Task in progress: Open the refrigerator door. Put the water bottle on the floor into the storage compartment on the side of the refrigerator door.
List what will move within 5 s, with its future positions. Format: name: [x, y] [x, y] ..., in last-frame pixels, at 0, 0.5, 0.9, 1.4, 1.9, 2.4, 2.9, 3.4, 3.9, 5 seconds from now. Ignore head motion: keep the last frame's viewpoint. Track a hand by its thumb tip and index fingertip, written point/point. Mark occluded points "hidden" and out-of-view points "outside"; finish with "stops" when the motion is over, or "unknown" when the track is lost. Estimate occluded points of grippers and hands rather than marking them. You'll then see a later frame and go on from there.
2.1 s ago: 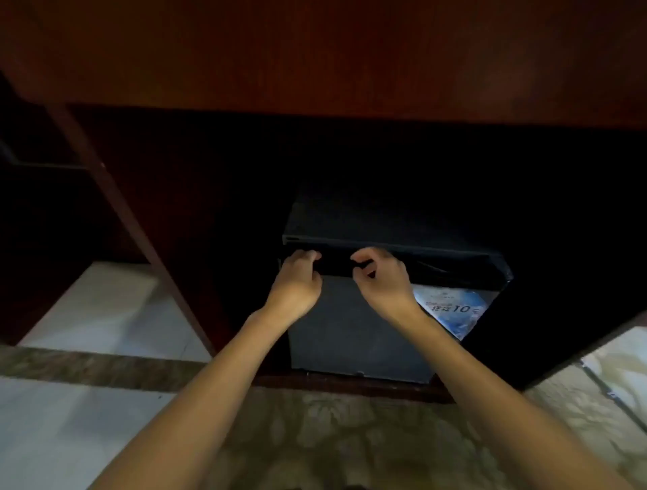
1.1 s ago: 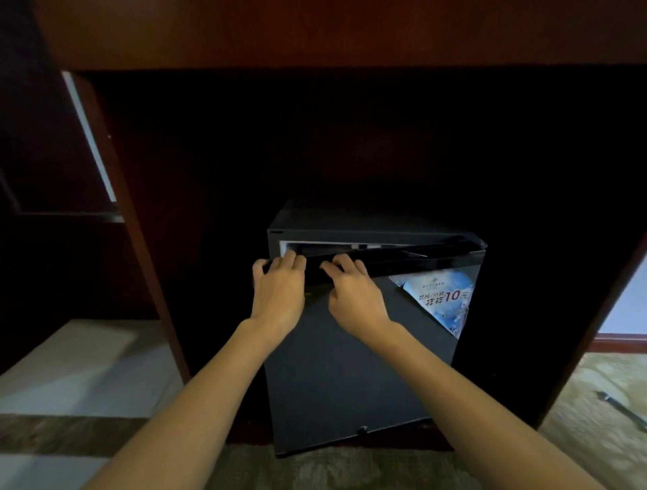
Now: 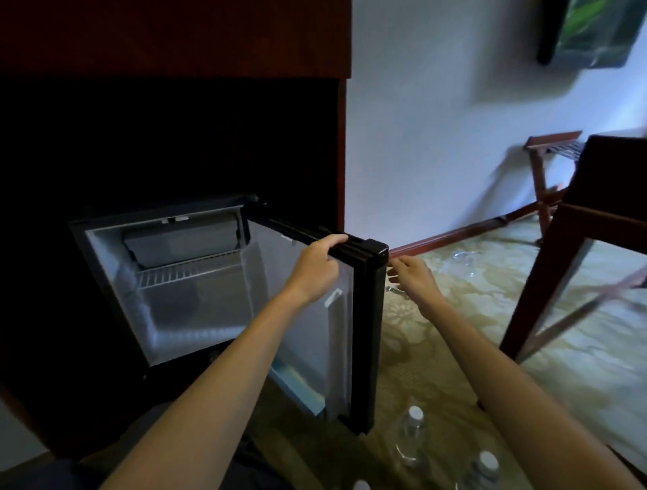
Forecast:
mini fridge door: [308, 318] [329, 259] stops
clear water bottle with white cap: [361, 486] [361, 486] outside [349, 432] [310, 339] [292, 310] [305, 287] [300, 303] [302, 306] [306, 305]
clear water bottle with white cap: [410, 434] [410, 434] [410, 434] [410, 434] [410, 434] [410, 434] [410, 434] [410, 434] [410, 434] [398, 447]
left hand: [324, 261]/[344, 234] [335, 358]/[344, 355] [323, 411]/[326, 419] [333, 396]/[335, 378] [336, 364]/[336, 333] [315, 326]/[309, 301] [277, 306]/[280, 302] [280, 316]/[281, 305] [284, 320]/[287, 309] [358, 368]/[361, 361]
right hand: [391, 260]/[381, 272] [373, 385]/[373, 395] outside/[357, 481] [352, 420]/[357, 415] [315, 328]/[316, 326] [309, 353]/[302, 332] [301, 318]/[310, 304] [301, 328]/[309, 309] [299, 326]/[314, 311] [387, 427]/[393, 416]

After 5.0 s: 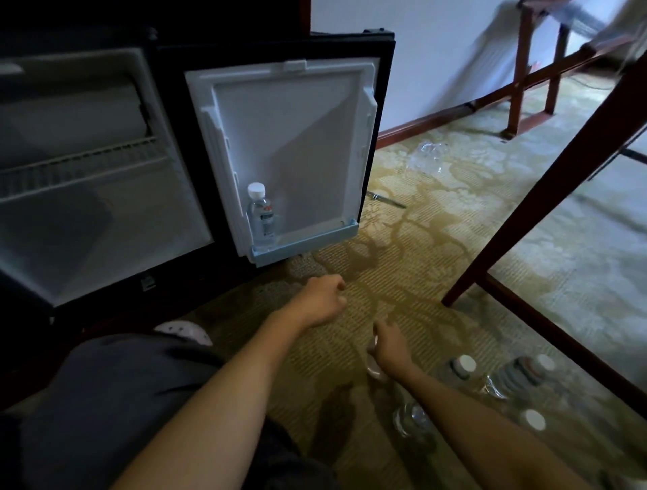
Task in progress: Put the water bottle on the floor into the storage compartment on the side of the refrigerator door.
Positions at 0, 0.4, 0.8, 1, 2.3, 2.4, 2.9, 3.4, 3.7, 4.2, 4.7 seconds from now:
clear water bottle with white cap: [376, 359] [350, 302] [349, 264] [333, 245] [296, 201] [292, 206] [288, 213] [287, 205] stops
clear water bottle with white cap: [412, 417] [412, 417] [412, 417] [412, 417] [412, 417] [412, 417] [412, 417] [412, 417] [412, 417] [413, 415] [394, 383]
left hand: [343, 296]/[343, 285] [352, 312]/[354, 276] [365, 277]/[358, 236] [352, 248]/[335, 219] [246, 205]/[257, 175] [248, 208]/[255, 177] [249, 216]/[254, 177] [278, 215]/[283, 207] [371, 308]/[373, 304] [373, 387]/[372, 379] [383, 404]/[377, 360]
right hand: [367, 345]/[373, 333] [351, 288]/[354, 277] [347, 240]/[342, 224] [349, 221]/[341, 196] [280, 221]/[294, 198] [276, 226]/[290, 205] [280, 233]/[295, 213] [311, 235]/[327, 216] [405, 325]/[411, 315] [425, 411]/[424, 390] [399, 377]/[395, 359]

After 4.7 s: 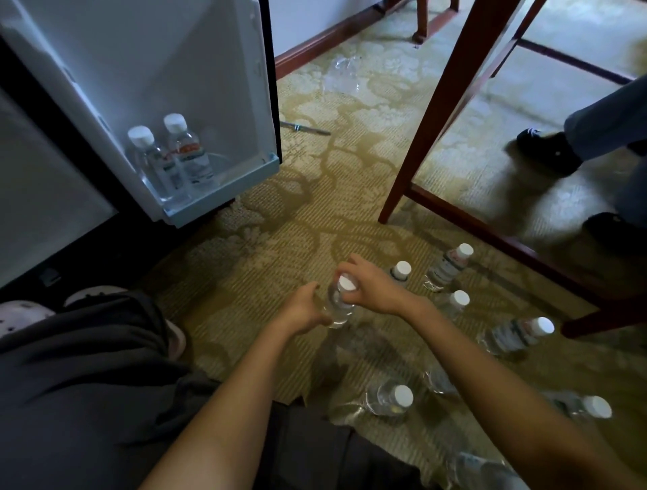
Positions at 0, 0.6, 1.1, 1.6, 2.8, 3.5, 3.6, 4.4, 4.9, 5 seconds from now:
clear water bottle with white cap: [342, 301] [250, 222] [223, 159] [232, 128] [217, 137] stops
clear water bottle with white cap: [387, 398] hidden hidden hidden hidden [389, 407] [388, 406] [358, 319] [284, 199] [261, 184]
left hand: [332, 322]/[321, 286] [265, 214]/[253, 190] [225, 146]/[209, 117] [164, 146]/[172, 104] [210, 172]/[214, 151] [377, 373]/[374, 363] [368, 375]/[363, 363] [341, 337]/[342, 307] [300, 219]/[288, 175] [276, 197]/[265, 161]
right hand: [342, 294]/[336, 280] [274, 200]/[258, 162] [227, 198]/[206, 161] [220, 157]/[226, 127] [278, 167]/[295, 137] [392, 394]/[402, 369] [387, 399]/[398, 374] [357, 312]/[352, 295] [276, 185]/[266, 160] [272, 172]/[265, 133]

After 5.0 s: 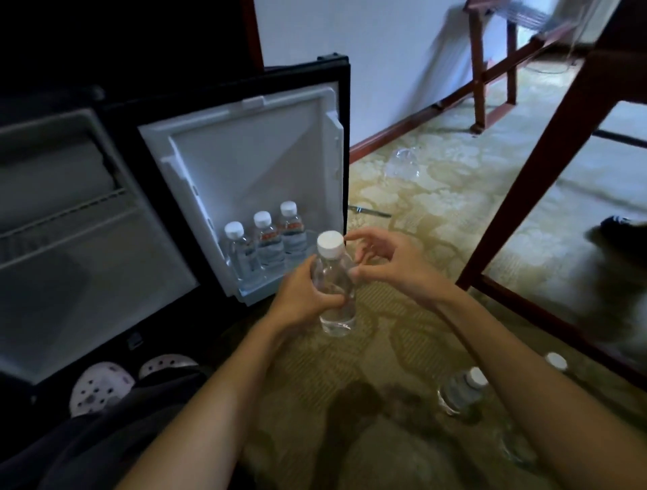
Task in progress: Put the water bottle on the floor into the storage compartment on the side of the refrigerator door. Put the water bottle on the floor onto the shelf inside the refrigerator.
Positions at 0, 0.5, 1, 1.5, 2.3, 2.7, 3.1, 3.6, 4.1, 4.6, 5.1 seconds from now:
clear water bottle with white cap: [335, 284] [313, 228] [318, 207] [313, 219] stops
clear water bottle with white cap: outside outside outside outside outside outside outside outside [507, 475] [207, 307] outside
left hand: [348, 298]/[339, 262] [318, 238]/[309, 214] [253, 240]/[260, 203] [261, 236]/[260, 203] [298, 237]/[294, 227] [470, 383]/[452, 359] outside outside [478, 463]/[469, 384] [248, 287]/[219, 261] outside
right hand: [348, 278]/[344, 242] [310, 267]/[311, 244] [307, 239]/[321, 218] [301, 243]/[322, 220] [349, 231]/[348, 227] [513, 395]/[508, 381] outside outside [486, 432]/[480, 425] [254, 280]/[234, 242] [13, 308]/[12, 252]

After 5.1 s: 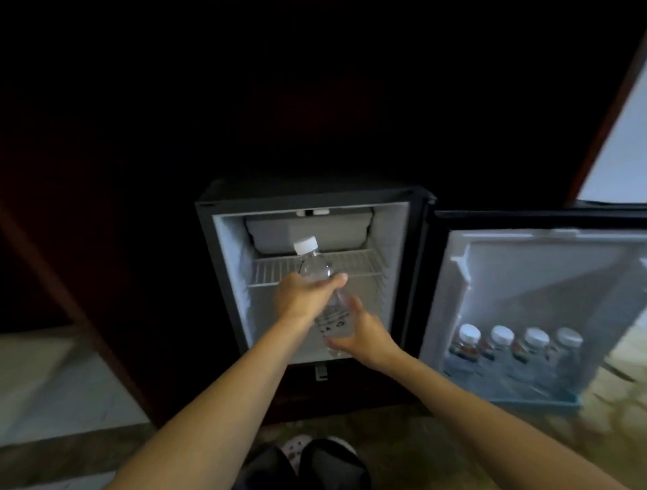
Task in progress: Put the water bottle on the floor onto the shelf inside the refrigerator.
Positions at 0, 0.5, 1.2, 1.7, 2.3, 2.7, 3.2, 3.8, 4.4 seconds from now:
clear water bottle with white cap: [325, 295] [275, 252] [255, 235] stops
left hand: [349, 270]/[328, 284] [268, 243]/[271, 243] [264, 240]/[254, 219] [266, 254]/[257, 231] [384, 295]/[396, 296] outside unknown
right hand: [326, 339]/[333, 294] [284, 280]/[279, 263] [253, 258]/[266, 235] [256, 258]/[266, 236] [439, 312]/[428, 303] outside unknown

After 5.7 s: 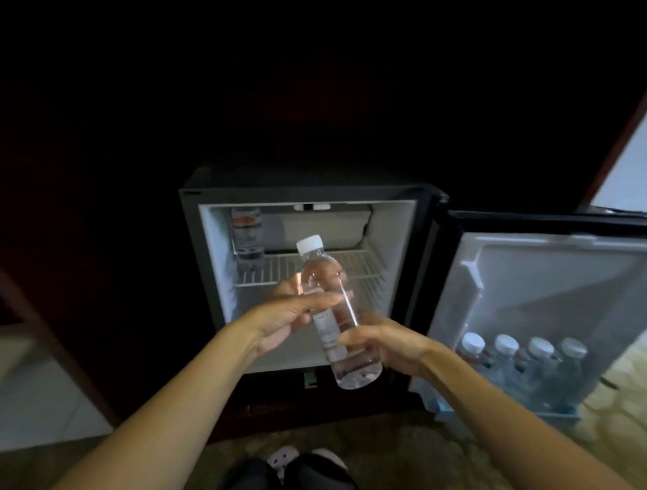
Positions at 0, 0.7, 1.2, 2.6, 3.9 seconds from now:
clear water bottle with white cap: [337, 313] [293, 240] [279, 237] hidden hidden
left hand: [341, 305]/[342, 276] [253, 251]/[254, 241] [250, 254]/[251, 241] outside unknown
right hand: [335, 340]/[323, 324] [278, 248]/[289, 235] [257, 248]/[275, 229] outside unknown

